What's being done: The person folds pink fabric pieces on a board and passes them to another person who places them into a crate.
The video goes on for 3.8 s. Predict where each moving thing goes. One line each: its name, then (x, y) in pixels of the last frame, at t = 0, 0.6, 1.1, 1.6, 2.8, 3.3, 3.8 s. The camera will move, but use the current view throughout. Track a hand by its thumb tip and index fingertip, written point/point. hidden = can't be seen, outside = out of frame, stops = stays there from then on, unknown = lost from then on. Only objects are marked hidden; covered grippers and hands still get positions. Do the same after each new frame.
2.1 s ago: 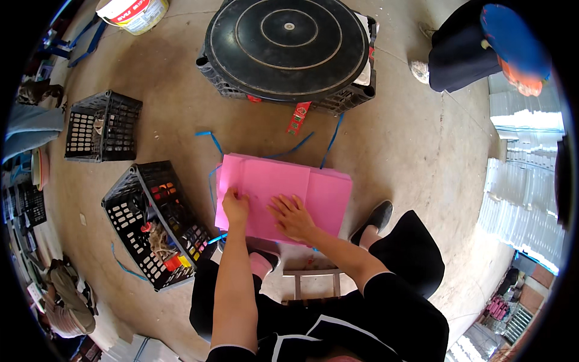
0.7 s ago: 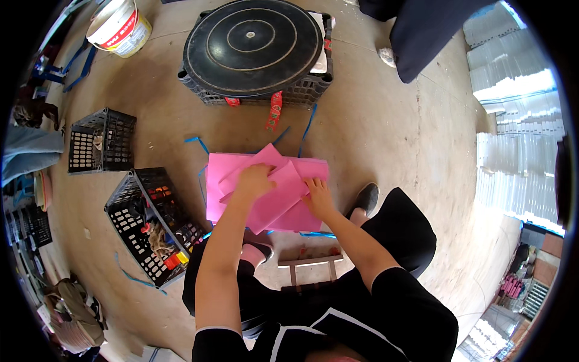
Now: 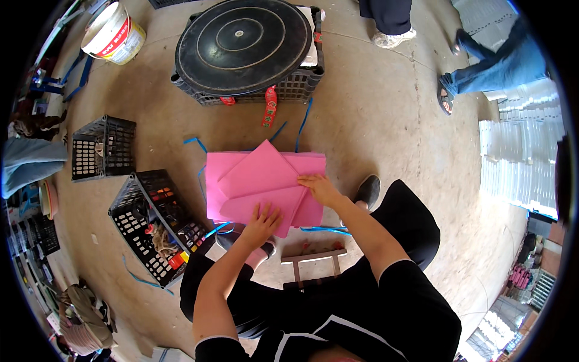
bunch of pink sheets: (263, 186) (263, 186) (264, 190) (257, 192) (261, 198) (256, 197) (256, 191)
left hand: (272, 227)/(281, 216) (274, 230)/(284, 216) (274, 238)/(285, 225) (261, 238)/(271, 227) (254, 266)/(262, 257) (250, 282)/(255, 279) (258, 301)/(259, 301)
right hand: (311, 187)/(299, 181) (304, 183)/(300, 180) (304, 184)/(300, 182) (290, 194)/(281, 186) (266, 216)/(256, 205) (258, 231)/(245, 215) (259, 228)/(245, 214)

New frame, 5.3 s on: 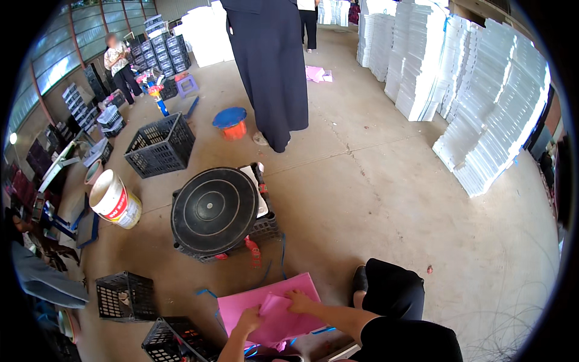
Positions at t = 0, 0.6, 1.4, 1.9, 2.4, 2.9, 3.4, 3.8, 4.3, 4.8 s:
bunch of pink sheets: (280, 319) (263, 322) (262, 333) (258, 335) (259, 259) (223, 217) stops
left hand: (266, 318)/(262, 309) (253, 343)/(244, 330) (242, 344)/(238, 335) (234, 350)/(230, 338) (257, 342)/(243, 328) (270, 347)/(262, 334) stops
right hand: (288, 308)/(284, 293) (293, 323)/(288, 316) (298, 344)/(298, 338) (298, 342)/(297, 334) (285, 274)/(279, 268) (258, 239)/(257, 230) (315, 308)/(317, 298) (312, 314)/(317, 298) (312, 308)/(310, 302) (309, 305)/(311, 299)

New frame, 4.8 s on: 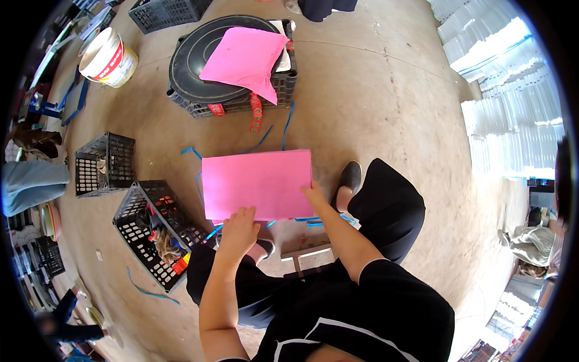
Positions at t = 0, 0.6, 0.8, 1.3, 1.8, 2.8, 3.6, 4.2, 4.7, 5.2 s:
left hand: (257, 225)/(253, 210) (252, 227)/(249, 211) (254, 227)/(251, 211) (246, 229)/(241, 213) (249, 223)/(247, 209) (262, 186)/(269, 187) (233, 186)/(232, 185) stops
right hand: (301, 188)/(304, 182) (299, 190)/(303, 185) (296, 192)/(299, 188) (313, 184)/(313, 181) (316, 183)/(316, 184) (275, 192)/(277, 178) (252, 204)/(247, 187) (261, 179)/(256, 161) (261, 206)/(251, 192) (264, 221)/(251, 214)

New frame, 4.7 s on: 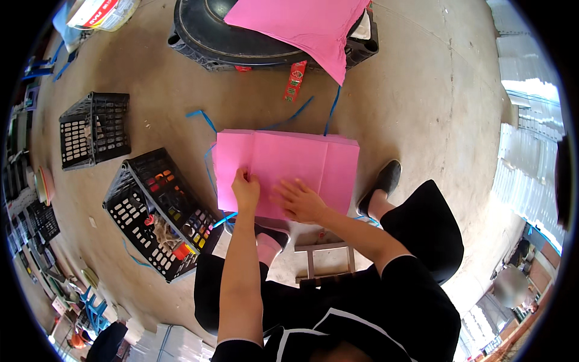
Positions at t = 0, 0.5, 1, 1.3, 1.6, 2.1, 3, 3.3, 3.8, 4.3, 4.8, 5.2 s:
bunch of pink sheets: (273, 176) (273, 174) (275, 177) (276, 179) (288, 170) (290, 172) (290, 167) (289, 169) (286, 175) (275, 180) (279, 173) (275, 176)
left hand: (253, 175)/(250, 173) (252, 176)/(248, 173) (256, 173)/(249, 171) (257, 170)/(251, 165) (276, 145)/(273, 133) (285, 203)/(299, 190) (292, 216)/(308, 205) (288, 226)/(305, 214) (273, 220)/(287, 206) (257, 246)/(272, 237) (257, 270)/(270, 260) (258, 283)/(270, 277)
right hand: (287, 205)/(277, 187) (287, 219)/(273, 211) (319, 149)/(329, 142) (318, 155)/(318, 150) (328, 169)/(327, 165) (335, 162)/(334, 154) (321, 152)/(325, 139) (321, 153)/(325, 139) (309, 167)/(299, 152) (302, 179)/(290, 166) (279, 205)/(266, 194) (275, 217)/(261, 208)

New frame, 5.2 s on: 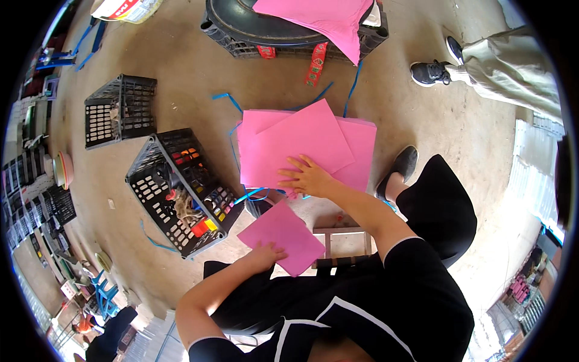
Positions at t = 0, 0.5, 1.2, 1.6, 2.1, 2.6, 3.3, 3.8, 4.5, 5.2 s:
bunch of pink sheets: (297, 151) (310, 160) (312, 146) (318, 174) (335, 197) (346, 99) outside outside stops
left hand: (274, 259)/(286, 254) (298, 158)/(296, 150) (301, 123)/(299, 113) (310, 156)/(311, 145) (282, 195)/(276, 181) (250, 173)/(227, 143) (265, 185)/(255, 159) (211, 159)/(181, 143) (226, 232)/(220, 223) (233, 228)/(230, 224)
right hand: (295, 192)/(282, 182) (333, 154)/(322, 159) (335, 137)/(339, 133) (344, 149)/(350, 122) (361, 176)/(353, 161) (367, 121)/(364, 107) (337, 5)/(338, 3) (412, 115)/(407, 103) (391, 156)/(387, 142) (385, 165)/(383, 155)

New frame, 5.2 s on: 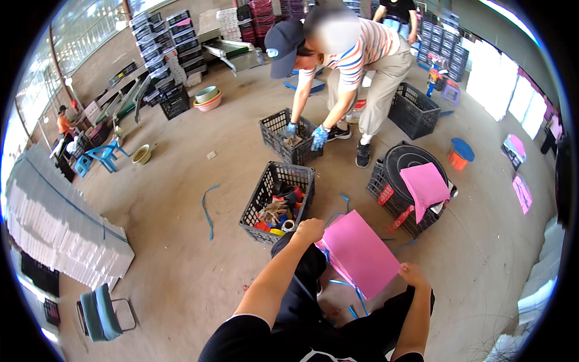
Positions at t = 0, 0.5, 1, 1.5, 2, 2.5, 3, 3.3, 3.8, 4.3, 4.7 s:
left hand: (321, 230)/(319, 229) (320, 232)/(318, 230) (333, 234)/(333, 228) (350, 226)/(350, 219) (344, 230)/(344, 223) (346, 187)/(338, 169) (345, 211)/(339, 193) (341, 213)/(335, 195) (339, 210)/(334, 190) (341, 221)/(341, 202) (342, 222)/(343, 206)
right hand: (400, 271)/(402, 268) (399, 276)/(401, 272) (399, 277)/(400, 273) (406, 273)/(407, 269) (409, 275)/(408, 272) (409, 278)/(408, 279) (411, 275)/(410, 276) (412, 279)/(411, 280) (397, 272)/(398, 269) (401, 269)/(403, 264) (399, 271)/(401, 265)

